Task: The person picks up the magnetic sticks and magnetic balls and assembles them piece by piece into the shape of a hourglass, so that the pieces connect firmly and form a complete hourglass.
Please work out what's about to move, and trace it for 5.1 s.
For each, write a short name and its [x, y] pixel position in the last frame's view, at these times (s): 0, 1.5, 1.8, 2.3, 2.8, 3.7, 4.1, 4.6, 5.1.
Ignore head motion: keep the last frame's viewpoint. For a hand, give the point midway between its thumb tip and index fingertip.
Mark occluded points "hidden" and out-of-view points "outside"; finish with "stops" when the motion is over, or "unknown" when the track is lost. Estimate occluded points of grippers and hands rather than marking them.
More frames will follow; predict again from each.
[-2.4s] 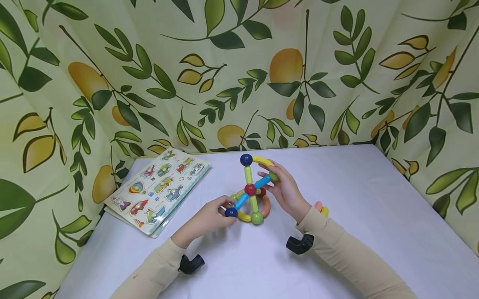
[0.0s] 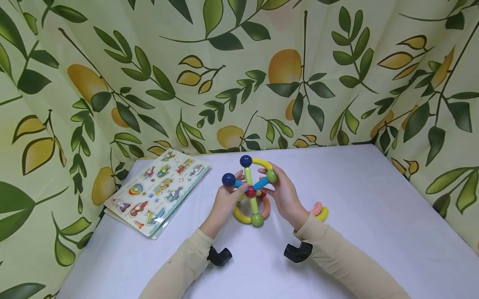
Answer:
yellow curved magnetic stick: [323, 215] [323, 215] [323, 215] [323, 215] [319, 219] [293, 188] [279, 184] [278, 184] [274, 184]
left hand: [248, 178] [256, 183] [257, 183] [257, 182] [256, 178] [252, 177] [252, 176] [253, 179] [245, 180]
right hand: [273, 164] [277, 171] [277, 170] [325, 193] [328, 215] [292, 184] [279, 179] [278, 178] [273, 179]

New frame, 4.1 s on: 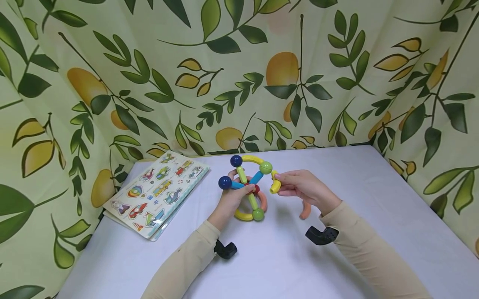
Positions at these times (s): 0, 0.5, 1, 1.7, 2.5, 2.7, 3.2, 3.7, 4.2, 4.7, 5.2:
yellow curved magnetic stick: [276, 184] [275, 184] [270, 184] [259, 187] [256, 187] [256, 187] [256, 186] [254, 187] [256, 187] stops
left hand: [250, 177] [251, 180] [244, 181] [242, 181] [244, 189] [244, 189] [248, 189] [248, 188] [249, 188] [242, 185] [246, 185]
right hand: [277, 180] [276, 179] [271, 180] [264, 181] [262, 181] [262, 181] [262, 181] [262, 181] [263, 181] [269, 180] [263, 212]

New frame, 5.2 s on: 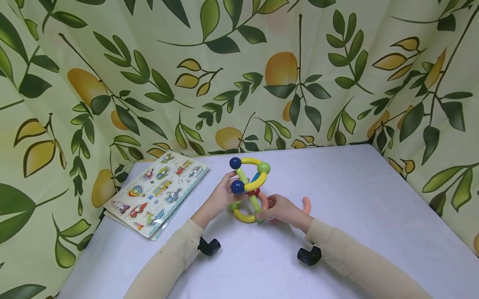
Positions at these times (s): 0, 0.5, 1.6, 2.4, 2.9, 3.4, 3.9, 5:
blue magnetic stick with navy ball: [239, 188] [244, 189] [262, 180] [263, 180] [263, 180] [262, 180] [263, 178] [266, 177]
yellow curved magnetic stick: [257, 183] [261, 181] [267, 163] stops
pink curved magnetic stick: [307, 204] [307, 204] [307, 204] [304, 207] [269, 203] [260, 198] [256, 194] [248, 181]
left hand: [245, 184] [246, 184] [243, 178] [249, 176] [244, 174] [233, 167] stops
right hand: [263, 211] [267, 208] [274, 190] [304, 205] [271, 201] [262, 198] [259, 194] [252, 182]

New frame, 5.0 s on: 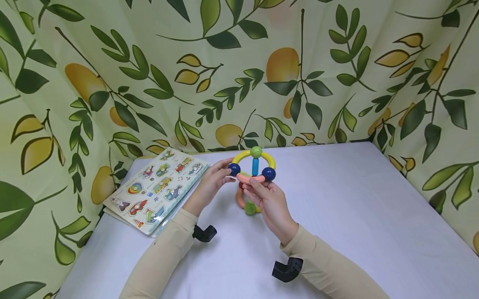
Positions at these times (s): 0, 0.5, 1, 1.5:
right hand: [253, 180] [250, 180] [279, 168] unknown

